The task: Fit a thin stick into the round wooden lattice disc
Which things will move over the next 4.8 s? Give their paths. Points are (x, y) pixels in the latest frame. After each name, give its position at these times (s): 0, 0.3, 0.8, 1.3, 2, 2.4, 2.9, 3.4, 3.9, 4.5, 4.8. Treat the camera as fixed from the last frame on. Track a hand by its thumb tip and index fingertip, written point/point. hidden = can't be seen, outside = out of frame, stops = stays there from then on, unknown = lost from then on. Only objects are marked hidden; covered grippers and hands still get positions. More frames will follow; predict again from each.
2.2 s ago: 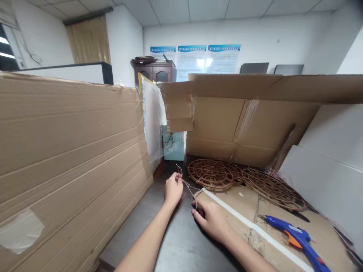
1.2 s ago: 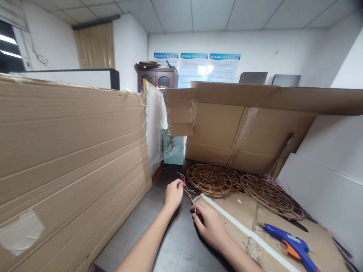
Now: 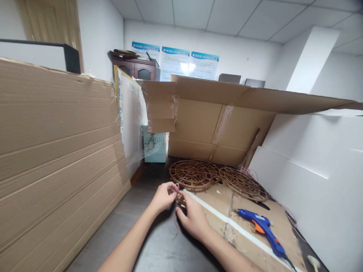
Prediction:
bunch of thin red and white wires: (177, 196) (178, 196) (152, 175) (159, 176) stops
thin wooden stick: (180, 194) (180, 194) (180, 194) (180, 194) (180, 194) (180, 194) (180, 194) (180, 194) (185, 189) stops
left hand: (181, 190)/(179, 192) (181, 190)/(179, 192) (152, 173)/(150, 169) (172, 191)/(171, 186) (165, 181)/(159, 172) (174, 191)/(172, 184) (176, 192)/(172, 194) (178, 195)/(181, 196) (180, 197)/(184, 196) (180, 196)/(185, 196) (180, 193)/(183, 194)
right hand: (180, 209)/(177, 191) (179, 210)/(177, 191) (180, 208)/(176, 198) (178, 213)/(175, 209) (188, 191)/(191, 208) (184, 198)/(193, 213) (191, 196)/(193, 206) (193, 184)/(191, 199) (190, 191)/(187, 191) (194, 191)/(189, 190) (194, 192)/(189, 190)

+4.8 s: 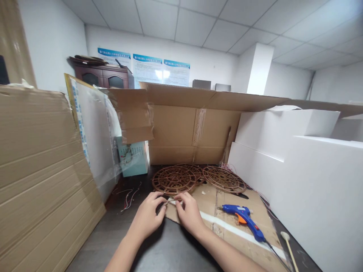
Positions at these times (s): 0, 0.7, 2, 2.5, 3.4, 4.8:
thin wooden stick: (170, 201) (168, 202) (183, 191) (169, 203) (183, 190) (164, 208)
round wooden lattice disc: (174, 180) (174, 180) (169, 184) (164, 185) (156, 189) (157, 189)
left hand: (164, 206)/(168, 206) (163, 206)/(169, 203) (151, 193)/(147, 190) (149, 191)/(148, 189) (122, 186)/(133, 189) unknown
right hand: (179, 201)/(173, 201) (178, 204)/(171, 206) (182, 195)/(177, 202) (170, 208)/(168, 218) (181, 195)/(179, 204) (167, 212)/(168, 223)

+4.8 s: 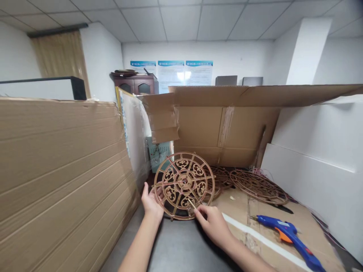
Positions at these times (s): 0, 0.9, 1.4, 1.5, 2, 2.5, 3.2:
thin wooden stick: (192, 205) (197, 215) (197, 214) (200, 213) (198, 207) (197, 208) (204, 202)
right hand: (195, 209)/(197, 220) (196, 215)/(199, 225) (198, 214)/(201, 225) (200, 212)/(203, 223) (202, 205)/(202, 217) (200, 206)/(199, 213) (204, 203)/(202, 205)

